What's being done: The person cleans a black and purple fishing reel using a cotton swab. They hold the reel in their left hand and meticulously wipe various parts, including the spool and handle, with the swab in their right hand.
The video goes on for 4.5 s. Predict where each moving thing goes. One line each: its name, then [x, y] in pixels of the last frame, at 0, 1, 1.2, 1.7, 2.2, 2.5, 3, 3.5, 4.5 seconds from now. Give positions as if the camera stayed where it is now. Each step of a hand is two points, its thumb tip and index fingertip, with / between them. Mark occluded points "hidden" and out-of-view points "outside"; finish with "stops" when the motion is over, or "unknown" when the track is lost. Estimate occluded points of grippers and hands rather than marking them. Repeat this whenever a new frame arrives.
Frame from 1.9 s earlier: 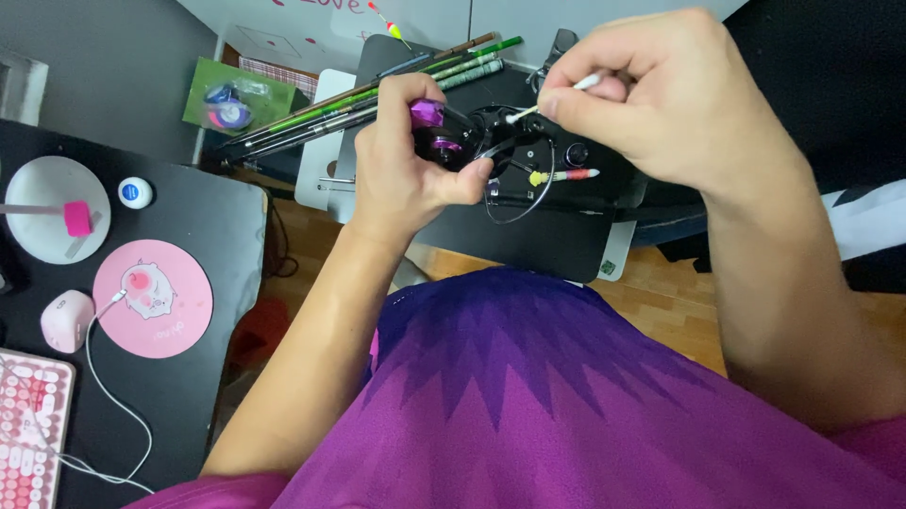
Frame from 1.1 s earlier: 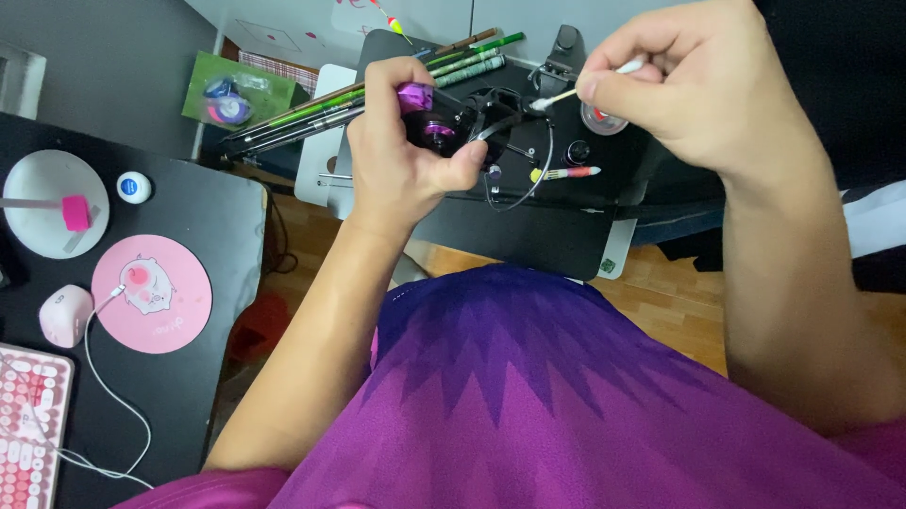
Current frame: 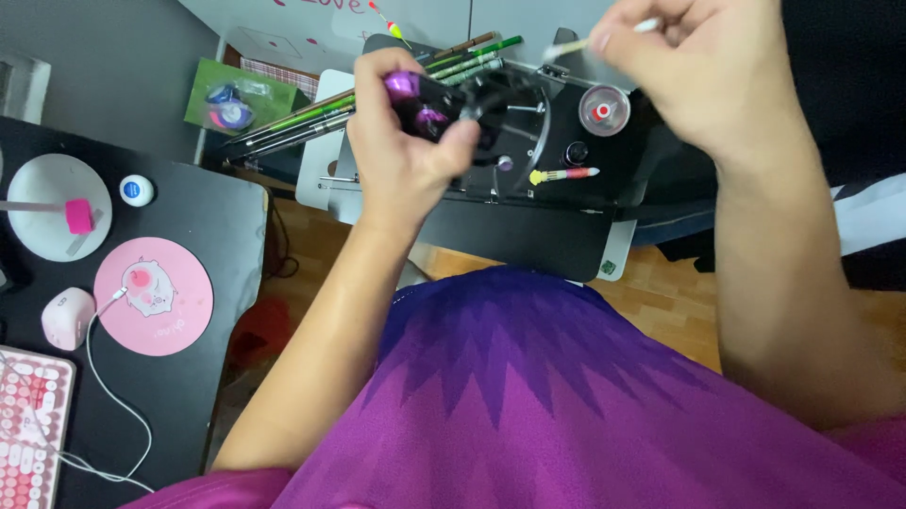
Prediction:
black and purple fishing reel: [450, 109] [433, 60] [439, 58] [452, 71] [449, 70] [450, 52] [531, 83] [533, 56] [488, 54]
cotton swab: [600, 40] [499, 40] [520, 42] [513, 52] [513, 48] [622, 2] hidden hidden [565, 11]
left hand: [476, 113]/[411, 81] [375, 18]/[443, 54] [392, 11]/[450, 51] [426, 6]/[469, 45] outside/[459, 42] [396, 13]/[454, 57] [507, 49]/[538, 100] [499, 55]/[551, 73] [438, 19]/[507, 49]
right hand: [621, 50]/[608, 50] [512, 34]/[509, 33] [545, 46]/[537, 36] [524, 49]/[526, 38] [517, 44]/[528, 38] [611, 17]/[607, 28] outside outside/[543, 17] outside/[556, 26]

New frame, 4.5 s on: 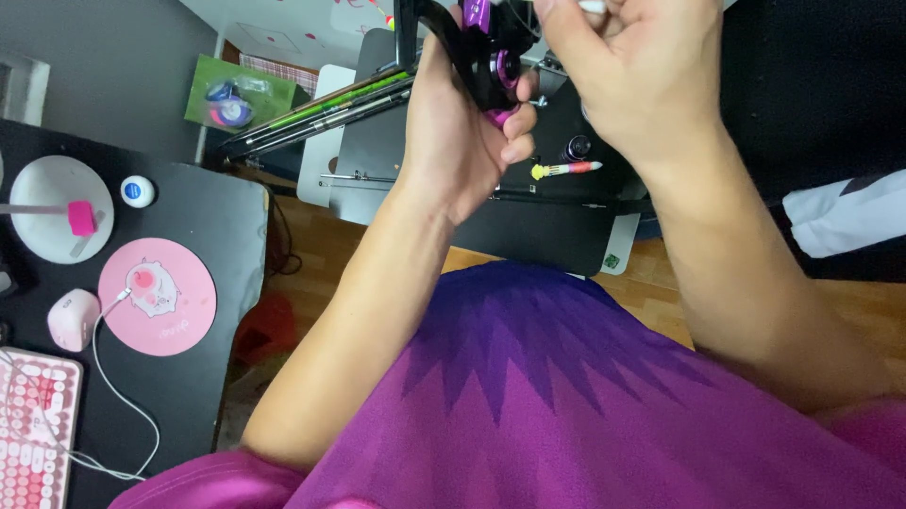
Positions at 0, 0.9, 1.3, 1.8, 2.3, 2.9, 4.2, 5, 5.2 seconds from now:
black and purple fishing reel: [488, 49] [472, 50] [468, 43] [443, 38] [455, 29] [454, 31] [438, 114] [450, 122] [451, 122]
cotton swab: [566, 4] [521, 33] [511, 22] [516, 47] [481, 62] [470, 56] [494, 126] stops
left hand: [438, 14]/[508, 44] [418, 21]/[498, 54] [438, 29]/[493, 57] [385, 6]/[471, 31] [361, 16]/[507, 37] [372, 28]/[502, 53] [372, 110]/[463, 125] [392, 104]/[474, 136] [392, 108]/[475, 136]
right hand: outside/[557, 20] [531, 21]/[524, 37] [521, 12]/[527, 50] [525, 46]/[518, 61] [487, 64]/[485, 56] [472, 52]/[476, 48] [488, 130]/[494, 122] [494, 128]/[499, 128] [493, 134]/[497, 132]

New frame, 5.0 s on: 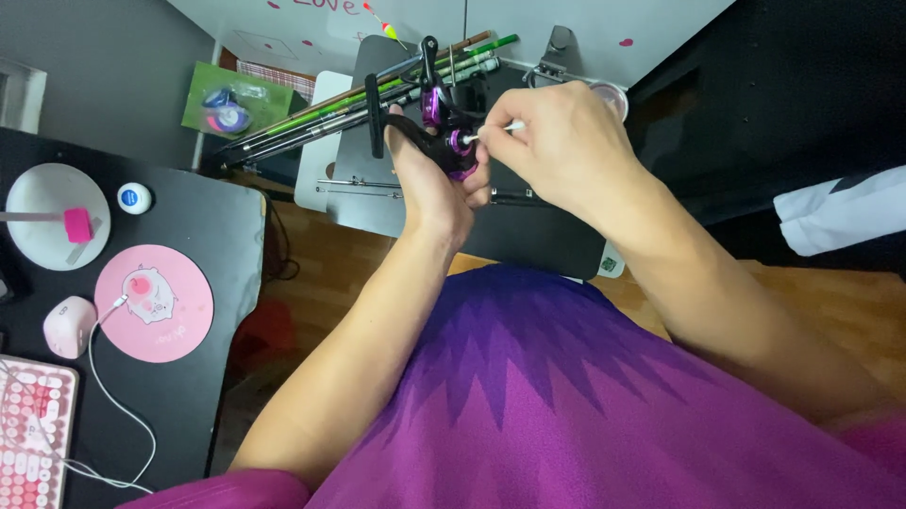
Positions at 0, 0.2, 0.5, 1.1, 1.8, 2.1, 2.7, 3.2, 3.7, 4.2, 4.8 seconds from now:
black and purple fishing reel: [444, 126] [446, 126] [443, 124] [444, 124] [444, 123] [439, 126] [417, 82] [453, 66] [444, 63] [452, 65] [450, 73]
cotton swab: [491, 133] [490, 136] [488, 133] [487, 132] [487, 134] [498, 132] [576, 27] [560, 31] [491, 74] [487, 85] [495, 95]
left hand: [386, 109]/[468, 140] [386, 112]/[469, 140] [386, 106]/[465, 137] [388, 105]/[465, 136] [389, 107]/[466, 138] [390, 110]/[459, 128] [402, 56]/[427, 79] [437, 21]/[472, 34] [414, 18]/[449, 36] [430, 31]/[452, 54] [428, 37]/[453, 70]
right hand: [488, 132]/[494, 133] [487, 139]/[491, 136] [485, 131]/[494, 135] [480, 131]/[489, 134] [476, 131]/[485, 141] [487, 139]/[490, 132] [587, 33]/[579, 41] [530, 19]/[528, 22] [482, 74]/[487, 77] [481, 85]/[478, 110] [481, 99]/[479, 94]

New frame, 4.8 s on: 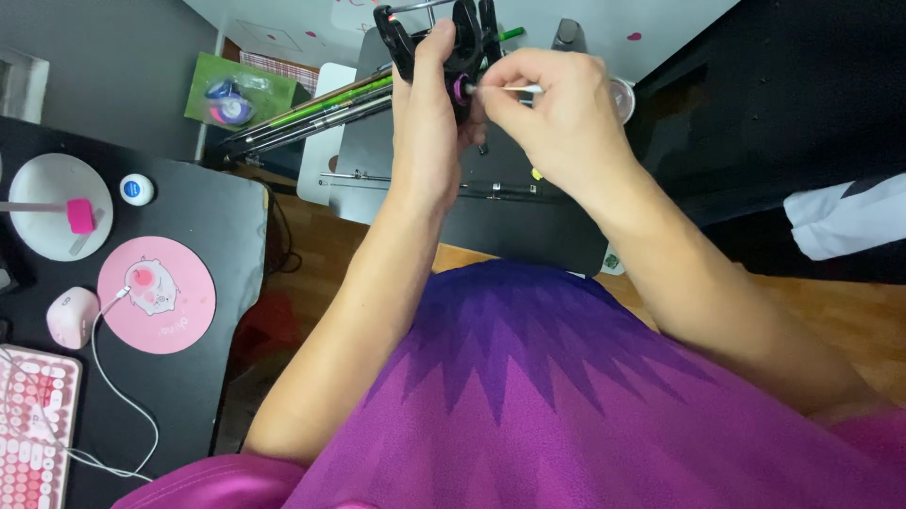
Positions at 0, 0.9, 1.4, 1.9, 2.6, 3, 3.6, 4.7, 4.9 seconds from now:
black and purple fishing reel: [460, 65] [440, 61] [449, 71] [449, 75] [423, 76] [429, 83] [439, 87] [494, 104] [502, 111]
cotton swab: [504, 89] [515, 59] [517, 76] [566, 22] [581, 19] [544, 40] [556, 38] [579, 10] [583, 4]
left hand: [438, 29]/[462, 63] [379, 14]/[456, 32] [398, 26]/[458, 59] [415, 22]/[449, 72] [363, 31]/[443, 69] [375, 32]/[457, 79] [387, 41]/[457, 117] [478, 66]/[478, 84] [496, 74]/[499, 80]
right hand: [490, 93]/[488, 88] [517, 58]/[516, 47] [522, 70]/[520, 63] [560, 15]/[561, 18] [577, 8]/[585, 29] [531, 26]/[538, 37] [546, 42]/[550, 36] [653, 1]/outside [627, 13]/[619, 6]

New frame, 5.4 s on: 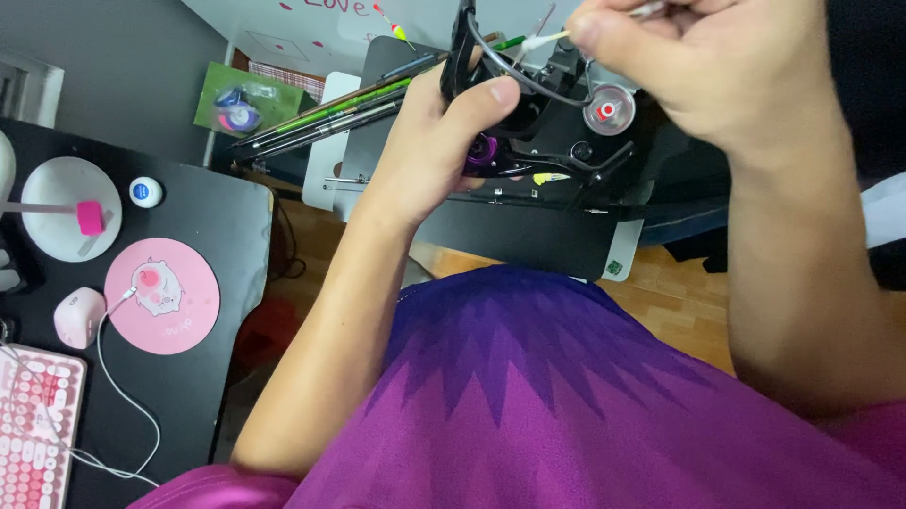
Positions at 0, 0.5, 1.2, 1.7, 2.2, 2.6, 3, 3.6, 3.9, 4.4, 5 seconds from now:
black and purple fishing reel: [507, 122] [507, 121] [470, 192] [474, 195] [463, 139] [464, 132] [482, 175] [493, 128] [432, 30] stops
cotton swab: [589, 27] [580, 28] [525, 97] [515, 115] [536, 57] [554, 46] [546, 65] [595, 31] [630, 7] [513, 53] [507, 46]
left hand: [504, 85]/[509, 92] [505, 82]/[510, 92] [461, 170]/[465, 178] [471, 170]/[474, 176] [486, 147]/[452, 91] [483, 141]/[458, 107] [450, 122]/[519, 183] [436, 64]/[537, 137] outside outside [320, 3]/outside
right hand: [600, 25]/[625, 32] [597, 17]/[605, 32] [520, 105]/[523, 98] [515, 107]/[515, 102] [530, 58]/[536, 54] [542, 54]/[545, 49] [547, 69]/[546, 68] outside/[601, 11] [607, 14]/[589, 32] [523, 47]/[512, 48] [545, 22]/[541, 59]

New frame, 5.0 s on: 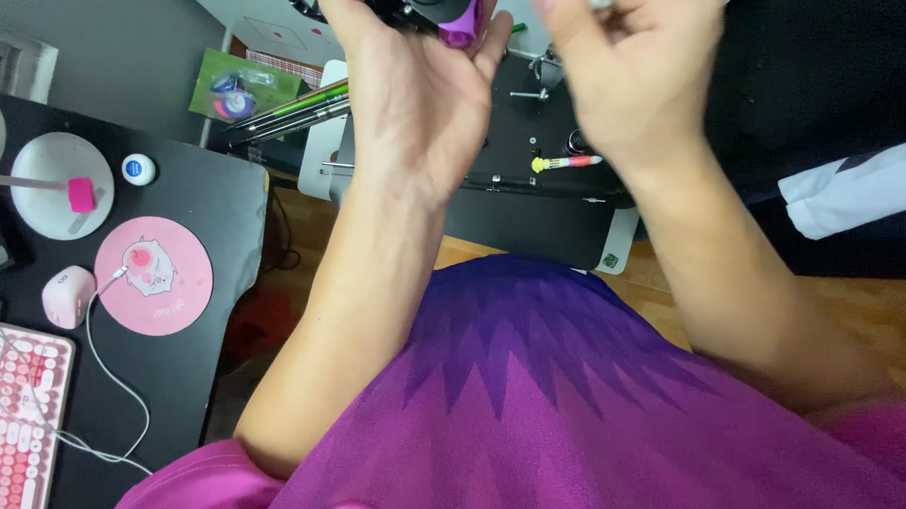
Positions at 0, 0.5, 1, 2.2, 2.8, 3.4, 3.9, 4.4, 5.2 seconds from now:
black and purple fishing reel: [444, 13] [464, 28] [470, 36] [455, 56] [458, 58] [441, 73] [529, 76] [513, 120] [466, 136]
cotton swab: [519, 26] [515, 20] [524, 45] [563, 17] [525, 66] [527, 102] [535, 65] [546, 12] [508, 159]
left hand: outside outside [449, 12]/[457, 4] [435, 11]/[494, 36] outside/[503, 23] [398, 36]/[415, 36] [509, 77]/[500, 49] [505, 156]/[500, 126] [420, 113]/[423, 106]
right hand: [559, 1]/[554, 40] [517, 15]/[527, 30] [511, 41]/[529, 52] [581, 18]/[578, 20] [528, 68]/[522, 76] [533, 103]/[528, 116] outside [560, 18]/[546, 43] [526, 161]/[527, 160]

